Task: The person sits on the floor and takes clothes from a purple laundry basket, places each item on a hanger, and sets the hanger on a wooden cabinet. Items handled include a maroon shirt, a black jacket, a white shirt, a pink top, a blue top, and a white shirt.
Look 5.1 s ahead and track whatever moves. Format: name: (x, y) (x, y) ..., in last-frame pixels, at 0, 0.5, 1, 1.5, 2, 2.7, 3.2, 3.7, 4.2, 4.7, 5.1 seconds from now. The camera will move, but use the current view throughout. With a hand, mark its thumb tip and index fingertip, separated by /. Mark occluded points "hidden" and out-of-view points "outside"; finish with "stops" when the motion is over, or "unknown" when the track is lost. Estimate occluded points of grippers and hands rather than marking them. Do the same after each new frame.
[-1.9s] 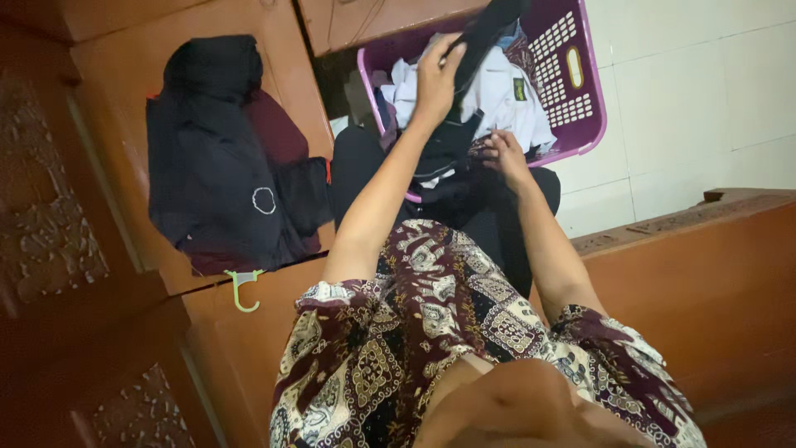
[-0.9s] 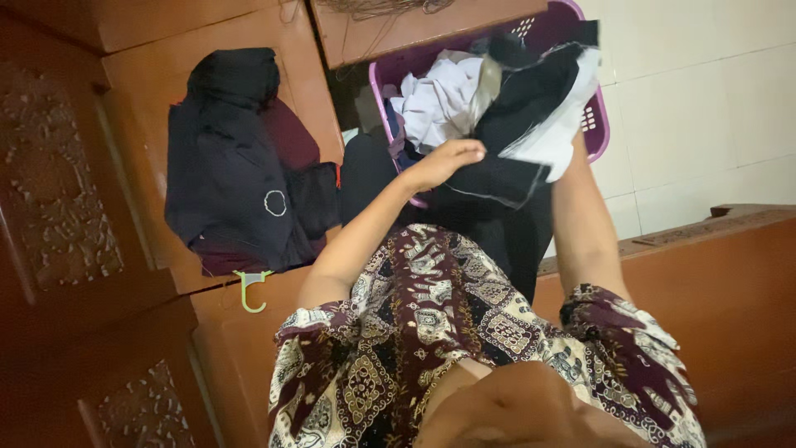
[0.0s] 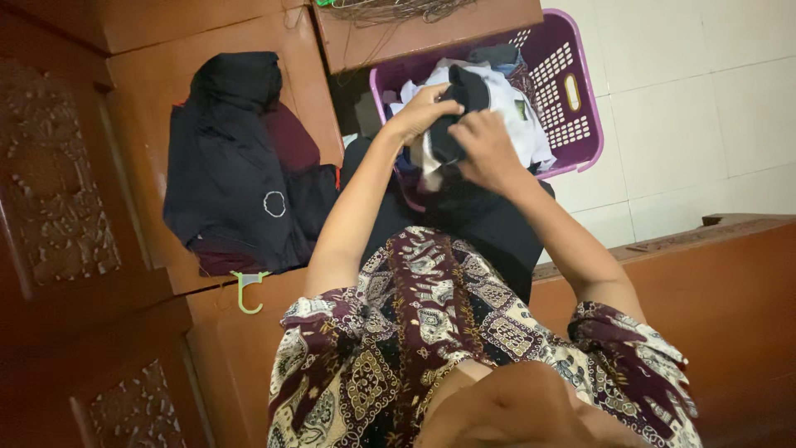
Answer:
black trousers with white pockets: (454, 124) (476, 128) (476, 126) (449, 133) (441, 125) (437, 119) (443, 129) (481, 124) (517, 118) (498, 99) (504, 106)
thin wire hanger: hidden hidden hidden hidden hidden hidden outside outside (663, 49) (568, 107) (550, 90)
left hand: (457, 101)/(466, 95) (461, 94)/(492, 67) (416, 91)/(415, 81) (404, 110)/(406, 96) (405, 111)/(398, 102) (407, 114)/(400, 103) (416, 111)/(410, 98) (477, 80)/(470, 70) (515, 46)/(505, 33) (470, 8)/(462, 1) (443, 23)/(444, 13)
right hand: (462, 160)/(460, 132) (506, 104)/(509, 88) (528, 90)/(535, 84) (472, 47)/(473, 57) outside outside outside outside/(644, 16) (698, 23)/(662, 51) (580, 105)/(566, 111) (578, 112)/(585, 126)

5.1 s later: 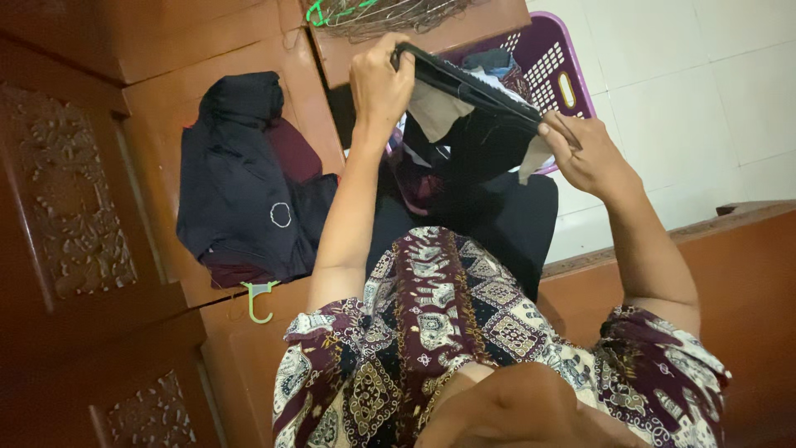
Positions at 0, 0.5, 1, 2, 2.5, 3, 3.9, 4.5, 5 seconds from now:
black trousers with white pockets: (473, 124) (478, 144) (489, 146) (484, 106) (467, 81) (401, 54) (261, 106) (252, 150) (250, 161)
thin wire hanger: (516, 106) (514, 119) (518, 123) (416, 95) (324, 62) (251, 104) hidden hidden hidden
left hand: (406, 49)/(408, 40) (388, 86)/(397, 63) (435, 102)/(443, 71) (404, 116)/(402, 97) (349, 66)/(348, 62) (274, 92)/(272, 94) (203, 181)/(229, 178) (257, 242)/(276, 242) (325, 219)/(319, 216)
right hand: (544, 127)/(554, 139) (561, 129)/(557, 137) (548, 134)/(573, 150) (656, 29)/outside (498, 143)/(503, 126) (464, 119)/(466, 105) (269, 30)/(259, 33) (287, 115)/(286, 120) (427, 120)/(416, 120)

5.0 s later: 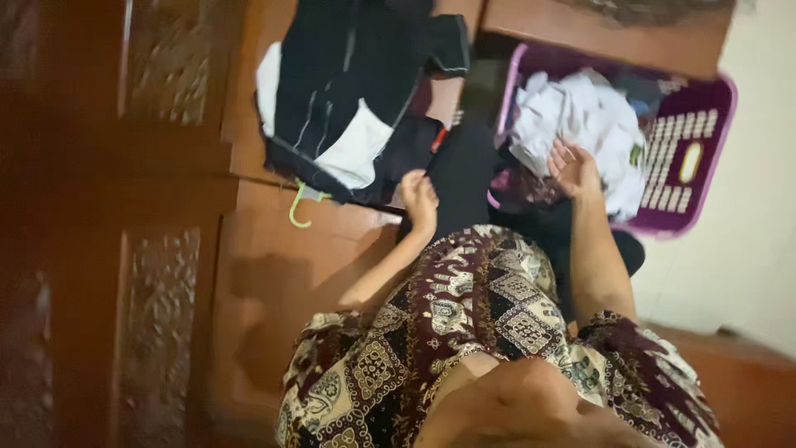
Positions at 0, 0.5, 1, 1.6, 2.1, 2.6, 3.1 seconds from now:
white shirt with badge: (585, 131) (585, 131) (611, 133) (631, 129) (651, 144) (708, 153) (634, 144)
left hand: (426, 179)/(422, 173) (550, 168)/(555, 160) (565, 185)/(570, 179) (641, 154)/(659, 124) (736, 91)/(753, 61) (723, 125)/(788, 73) (654, 83)/(665, 72)
right hand: (573, 136)/(560, 131) (655, 201)/(653, 196) (650, 180)/(666, 180) (659, 150)/(655, 148) (749, 151)/(742, 138) outside (786, 118)/(781, 105)

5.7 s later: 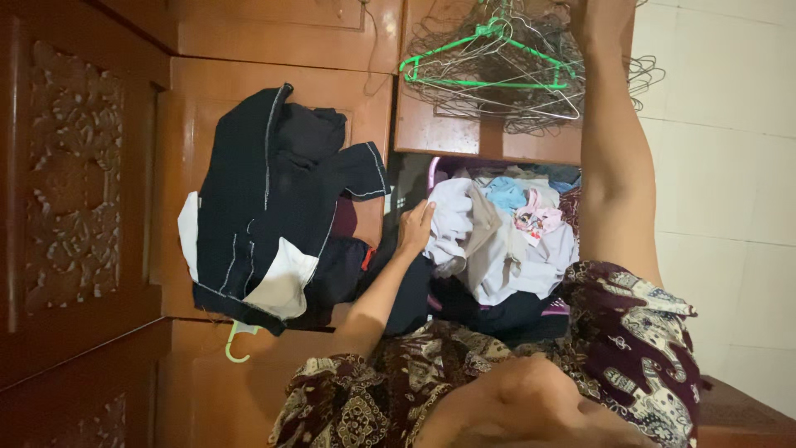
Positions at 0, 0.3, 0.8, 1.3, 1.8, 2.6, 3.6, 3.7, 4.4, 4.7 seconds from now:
white shirt with badge: (470, 230) (466, 243) (463, 257) (513, 308) (529, 318) (528, 294) (503, 294) (506, 292) (553, 315) (567, 306)
dark wire hanger: hidden (625, 75) (617, 271) (649, 307) (586, 276) (590, 281) (568, 277) (569, 263) (641, 296) (629, 293)
left hand: (432, 204)/(429, 207) (427, 208)/(424, 212) (443, 224)/(441, 219) (529, 273)/(530, 257) (534, 262)/(548, 266) (531, 270)/(542, 255) (495, 281)/(497, 268) (491, 279)/(493, 265) (506, 264)/(522, 258) (507, 269)/(493, 239)

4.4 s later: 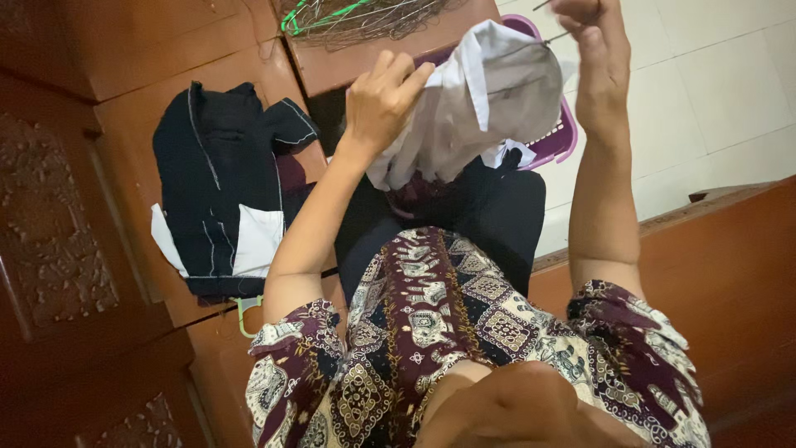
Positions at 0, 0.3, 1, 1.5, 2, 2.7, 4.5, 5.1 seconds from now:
white shirt with badge: (473, 109) (487, 99) (470, 90) (481, 111) (461, 103) (462, 69) (292, 143) (246, 146)
dark wire hanger: (541, 44) (540, 59) (553, 61) (514, 75) (504, 63) (472, 54) (284, 227) (265, 216)
left hand: (417, 83)/(425, 65) (425, 93)/(395, 61) (440, 67)/outside (439, 73)/(476, 43) (443, 56)/(448, 42) (382, 18)/outside (286, 233)/(288, 238) (297, 172)/(281, 166)
right hand: (591, 33)/(575, 25) outside/(630, 13) (678, 6)/(645, 34) (579, 31)/(554, 38) (545, 66)/(553, 56) (500, 114)/(504, 99) (284, 35)/(275, 22) (458, 84)/(454, 87)

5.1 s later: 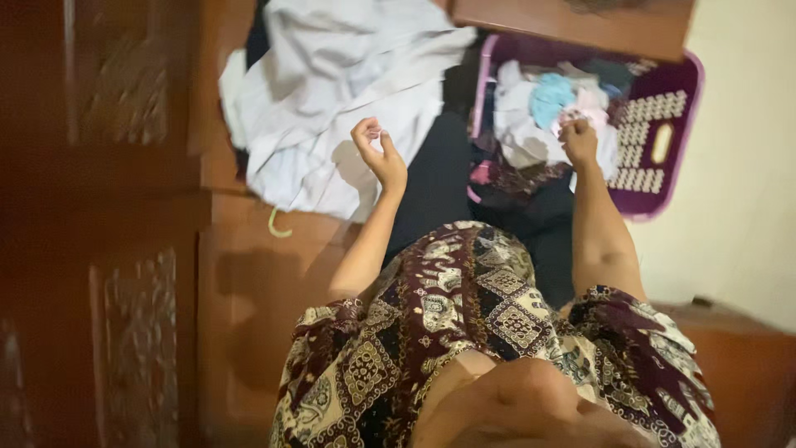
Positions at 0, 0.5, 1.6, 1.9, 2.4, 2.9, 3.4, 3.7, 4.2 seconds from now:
dark wire hanger: (323, 160) (302, 149) stops
small pink printed garment: (587, 115) (587, 115) (572, 121) (554, 138) (580, 142) (589, 159) (573, 139) (549, 139) (532, 117)
left hand: (384, 132)/(373, 119) (519, 164)/(522, 160) (537, 122)/(542, 133) (550, 132)/(557, 127) (551, 132)/(551, 116) (547, 159)/(549, 153) (506, 97)/(506, 102) (520, 126)/(521, 124) (515, 131)/(521, 117)
right hand: (565, 117)/(558, 119) (587, 164)/(595, 162) (563, 159)/(566, 142) (549, 177)/(546, 167) (621, 131)/(615, 119) (691, 132)/(667, 120) (666, 153)/(654, 144) (601, 134)/(595, 127) outside

